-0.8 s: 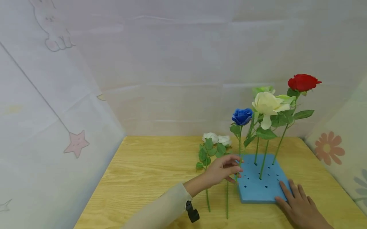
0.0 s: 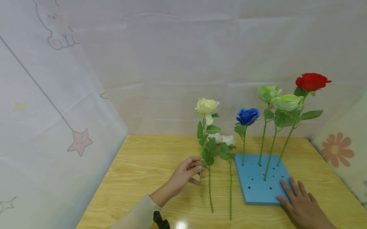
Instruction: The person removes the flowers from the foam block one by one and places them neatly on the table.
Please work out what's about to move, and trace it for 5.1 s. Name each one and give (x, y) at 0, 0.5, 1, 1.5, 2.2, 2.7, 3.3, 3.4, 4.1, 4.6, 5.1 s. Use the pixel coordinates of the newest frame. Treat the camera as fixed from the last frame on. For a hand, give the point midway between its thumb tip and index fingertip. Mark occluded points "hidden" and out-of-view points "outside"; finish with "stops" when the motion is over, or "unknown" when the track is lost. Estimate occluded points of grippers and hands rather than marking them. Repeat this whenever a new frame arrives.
cream rose: (204, 139) (192, 145) (190, 152) (189, 160) (188, 162) stops
left hand: (198, 163) (189, 164) (183, 171) (182, 176) (182, 176) (183, 175) (185, 178) (185, 176) (204, 165) (225, 165) (244, 164)

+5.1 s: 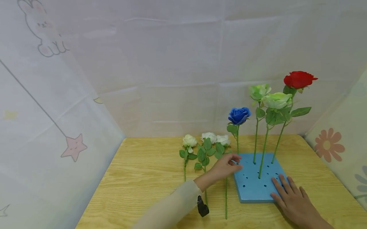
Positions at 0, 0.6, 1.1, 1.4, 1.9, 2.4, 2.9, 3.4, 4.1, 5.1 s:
light green rose: (267, 130) (267, 130) (267, 130) (267, 130) (267, 130) (267, 130) (267, 130) (268, 126) (275, 124) (237, 130)
left hand: (238, 162) (252, 157) (258, 157) (258, 157) (261, 159) (261, 160) (260, 159) (262, 154) (263, 157) (229, 162)

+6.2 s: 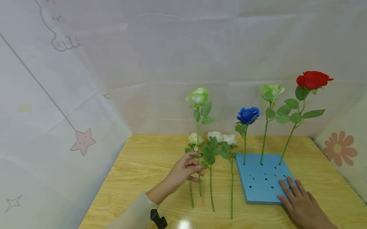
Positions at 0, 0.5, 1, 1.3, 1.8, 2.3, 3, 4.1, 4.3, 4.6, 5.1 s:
light green rose: (198, 136) (185, 143) (178, 151) (176, 155) (175, 157) (174, 162) (176, 164) stops
left hand: (196, 160) (182, 165) (174, 170) (171, 172) (170, 175) (169, 177) (170, 177) (170, 177) (169, 176) (173, 169) (189, 161)

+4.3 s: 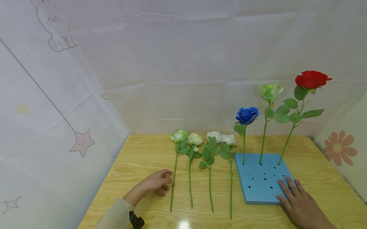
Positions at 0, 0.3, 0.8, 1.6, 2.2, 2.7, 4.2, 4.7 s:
left hand: (168, 176) (172, 169) (188, 162) (206, 156) (222, 155) (232, 152) (244, 151) (243, 150)

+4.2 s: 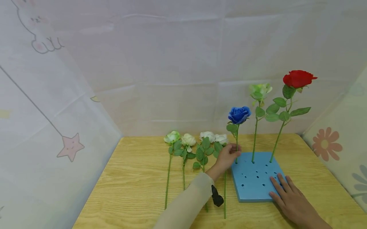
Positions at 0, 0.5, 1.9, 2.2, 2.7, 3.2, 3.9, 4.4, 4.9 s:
blue rose: (237, 133) (238, 132) (222, 135) (213, 138) (198, 143) (184, 147) (167, 151) (159, 154) (154, 155)
left hand: (236, 150) (236, 149) (218, 147) (210, 150) (195, 155) (182, 159) (164, 160) (156, 162) (151, 162)
right hand: (266, 187) (265, 187) (266, 187) (266, 186) (267, 187) (265, 196) (265, 186) stops

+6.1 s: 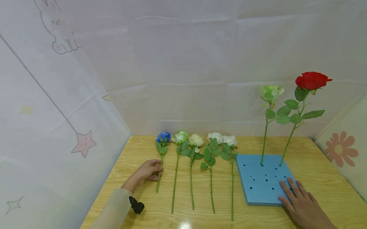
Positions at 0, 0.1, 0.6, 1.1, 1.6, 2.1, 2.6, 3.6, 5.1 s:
left hand: (157, 164) (157, 164) (157, 164) (161, 157) (180, 152) (200, 149) (212, 148) (241, 145) (261, 147)

